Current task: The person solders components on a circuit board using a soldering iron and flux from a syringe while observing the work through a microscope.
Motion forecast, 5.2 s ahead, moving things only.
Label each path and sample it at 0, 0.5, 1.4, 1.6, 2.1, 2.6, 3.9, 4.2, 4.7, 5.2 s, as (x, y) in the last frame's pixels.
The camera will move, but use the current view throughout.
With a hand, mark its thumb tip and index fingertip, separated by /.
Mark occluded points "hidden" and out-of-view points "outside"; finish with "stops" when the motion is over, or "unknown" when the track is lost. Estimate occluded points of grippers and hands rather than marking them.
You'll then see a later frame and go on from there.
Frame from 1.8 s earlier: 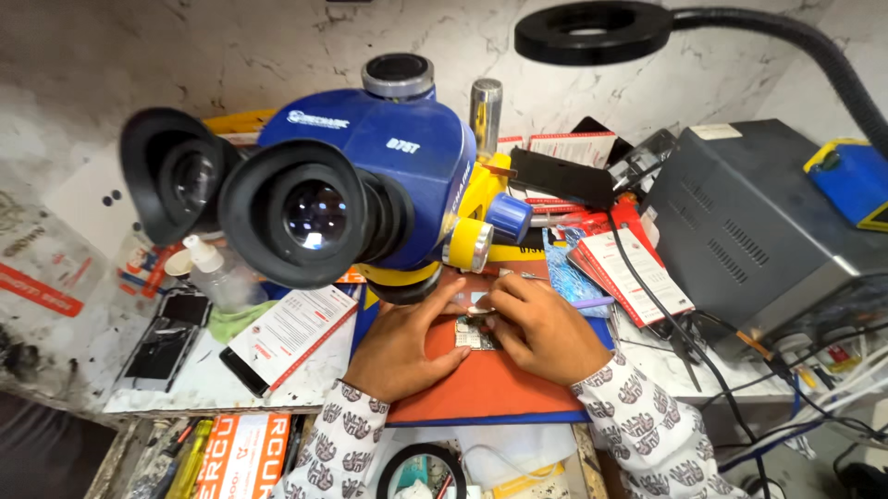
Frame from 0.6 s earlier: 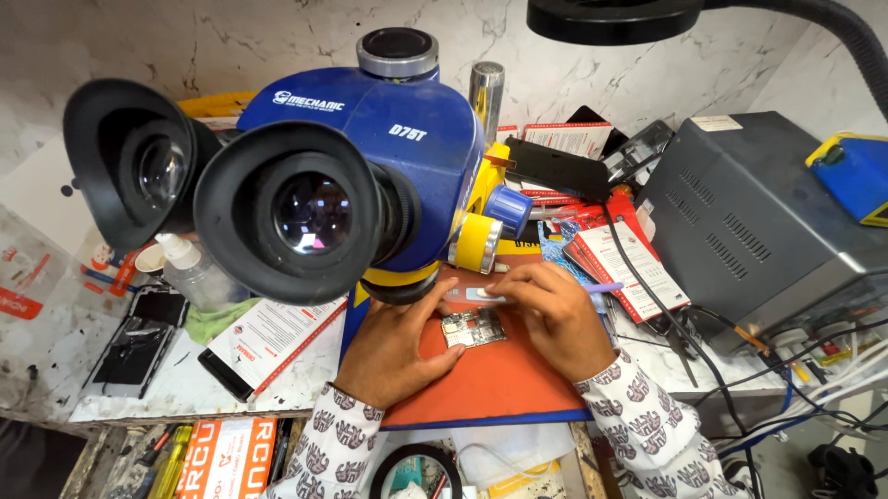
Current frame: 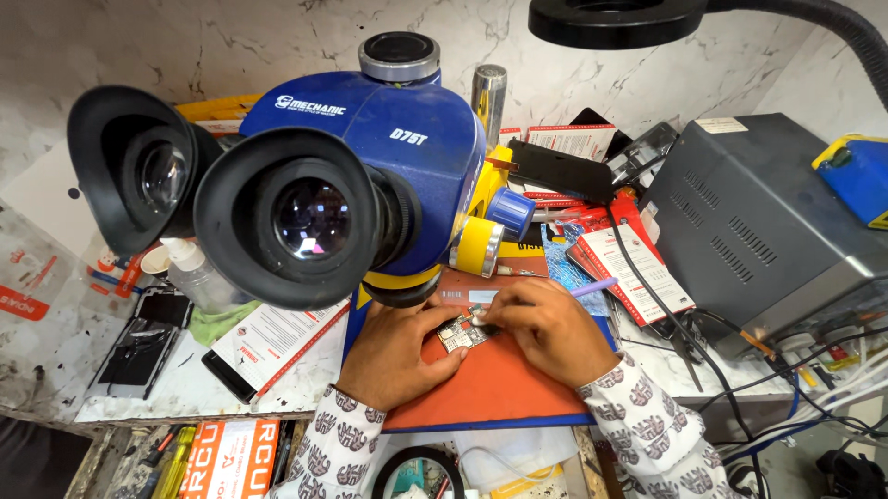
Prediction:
purple and white toothbrush: (580, 291) (580, 300) (583, 307) (589, 307) (591, 309) (594, 309) (572, 290) (578, 281) stops
right hand: (513, 326)/(485, 320) (508, 336)/(482, 336) (515, 325)/(496, 333) (517, 323)/(499, 331) (517, 329)/(501, 336) (517, 326)/(501, 335) (514, 329)/(486, 334) (517, 325)/(495, 335) (520, 329)/(493, 338) (522, 324)/(496, 330)

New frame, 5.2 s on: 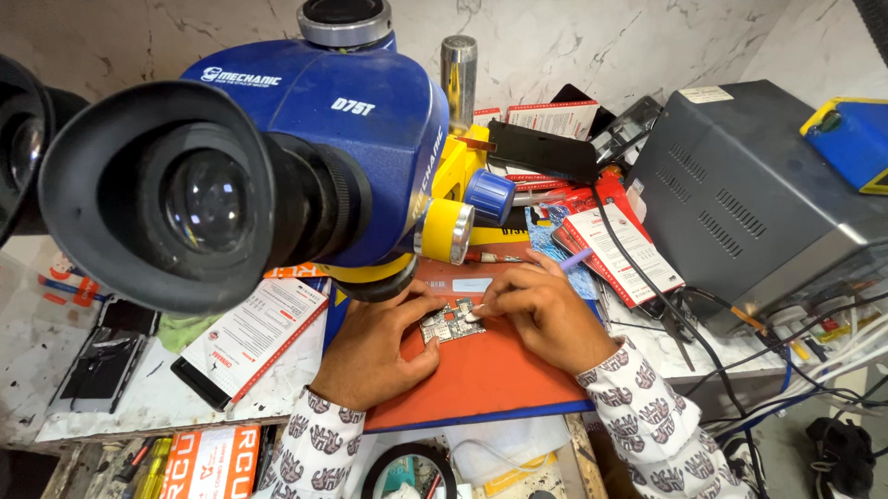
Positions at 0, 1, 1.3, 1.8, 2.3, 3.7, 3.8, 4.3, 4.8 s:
purple and white toothbrush: (566, 265) (562, 274) (564, 287) (566, 282) (572, 298) (564, 288) (564, 290) (561, 269) (560, 268)
right hand: (508, 309)/(481, 316) (503, 322)/(478, 331) (500, 329)/(471, 331) (504, 319)/(478, 318) (494, 331)/(472, 325) (504, 328)/(465, 321) (494, 332)/(460, 329) (502, 320)/(472, 319) (506, 320)/(477, 324)

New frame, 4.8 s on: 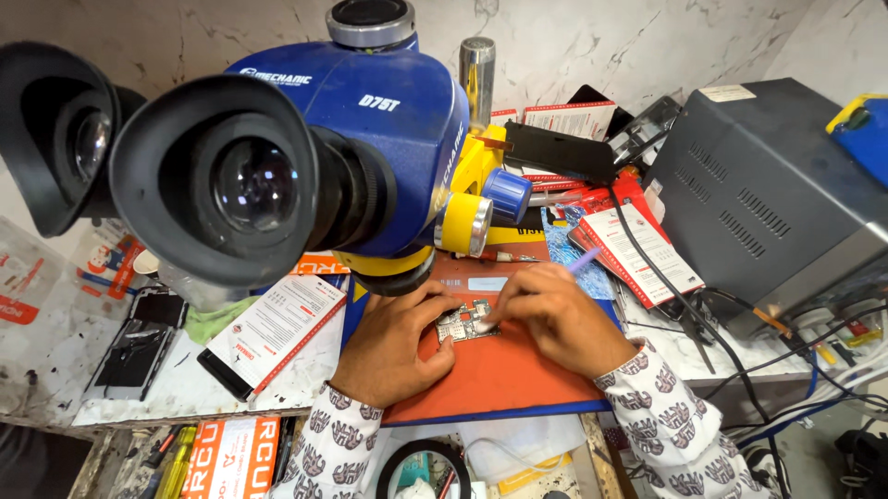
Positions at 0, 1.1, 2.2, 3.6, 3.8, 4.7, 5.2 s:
purple and white toothbrush: (576, 265) (589, 265) (601, 285) (589, 289) (584, 291) (569, 281) (577, 276)
right hand: (521, 317)/(493, 320) (534, 308)/(500, 308) (501, 312)/(511, 305) (520, 324)/(495, 322) (521, 331)/(493, 331) (521, 342)/(494, 346) (523, 330)/(492, 337)

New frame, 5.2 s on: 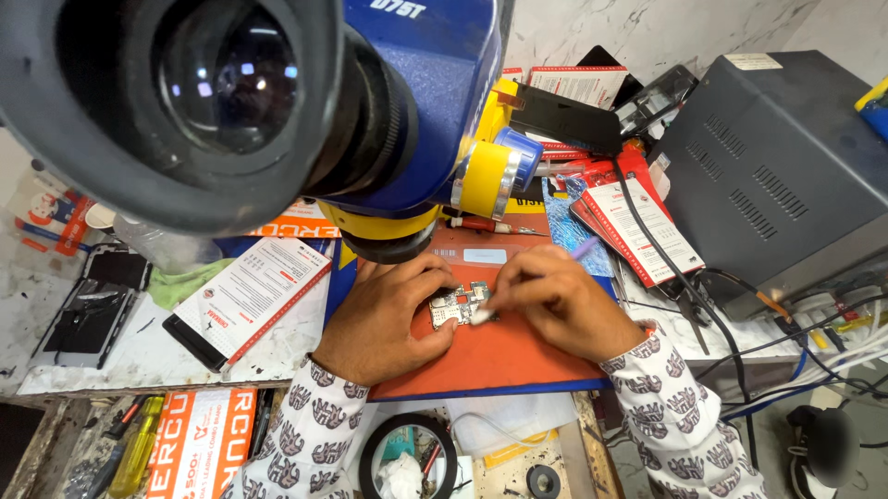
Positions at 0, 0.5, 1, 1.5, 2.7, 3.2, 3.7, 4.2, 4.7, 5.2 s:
purple and white toothbrush: (577, 252) (586, 250) (591, 248) (606, 245) (567, 261) stops
purple-handled soldering iron: hidden hidden hidden hidden outside outside (735, 219) (485, 326) (472, 324) (572, 313)
left hand: (450, 330)/(450, 289) (450, 328)/(450, 288) (449, 328)/(451, 285) (447, 329)/(449, 288) (457, 330)/(455, 277) (447, 327)/(453, 277) (453, 322)/(445, 279) (454, 334)/(490, 306) (459, 353)/(469, 305) (455, 318)/(455, 296)
right hand: (519, 306)/(487, 313) (523, 293)/(496, 298) (523, 294)/(498, 296) (531, 279)/(505, 273) outside outside unknown

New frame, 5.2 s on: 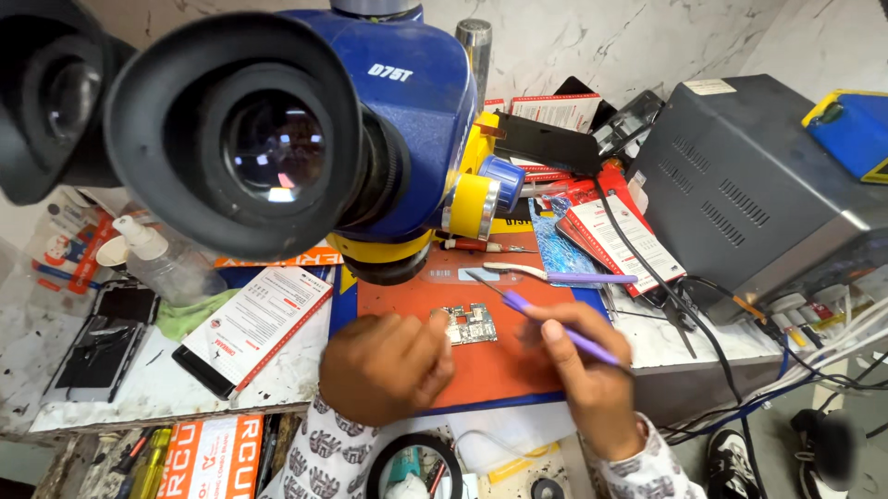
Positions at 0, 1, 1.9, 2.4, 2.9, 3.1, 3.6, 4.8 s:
small phone circuit board: (469, 326) (456, 327) (457, 328) (455, 326) (460, 326) (448, 328) stops
purple-handled soldering iron: (558, 328) (561, 356) (561, 356) (568, 355) (565, 348) (570, 351) (545, 332) (570, 342)
left hand: (447, 340)/(446, 319) (452, 346)/(441, 312) (452, 350)/(443, 316) (441, 339)/(431, 323) (438, 337)/(434, 351) (378, 317)/(394, 338) (369, 367)/(362, 341) (344, 370)/(331, 309)
right hand: (550, 330)/(534, 322) (543, 362)/(523, 338) (541, 359)/(523, 338) (548, 350)/(531, 335) (547, 343)/(527, 328) (550, 346)/(530, 330) (541, 324)/(527, 314) (552, 339)/(530, 325)

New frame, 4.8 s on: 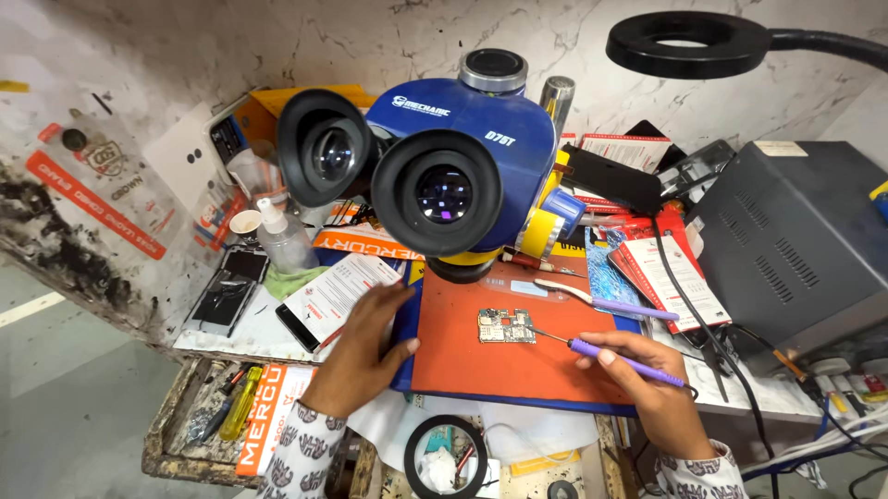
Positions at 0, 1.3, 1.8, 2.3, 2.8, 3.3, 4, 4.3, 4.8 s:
purple-handled soldering iron: (620, 360) (646, 353) (664, 310) (665, 302) (642, 211) (589, 190) (586, 188) (595, 178) (652, 197)
flux syringe: (610, 213) (610, 213) (610, 213) (610, 213) (610, 213) hidden hidden hidden (594, 226)
left hand: (414, 344)/(412, 290) (426, 293)/(422, 293) (427, 293)/(429, 283) (429, 294)/(435, 280) (426, 294)/(427, 289) (424, 289)/(425, 279) (419, 295)/(427, 285) stops
right hand: (602, 356)/(583, 339) (634, 346)/(614, 322) (646, 327)/(642, 297) (655, 324)/(644, 290) (614, 236)/(620, 211) (590, 228)/(578, 195) (586, 222)/(574, 195) (594, 214)/(583, 179) (623, 216)/(632, 195)

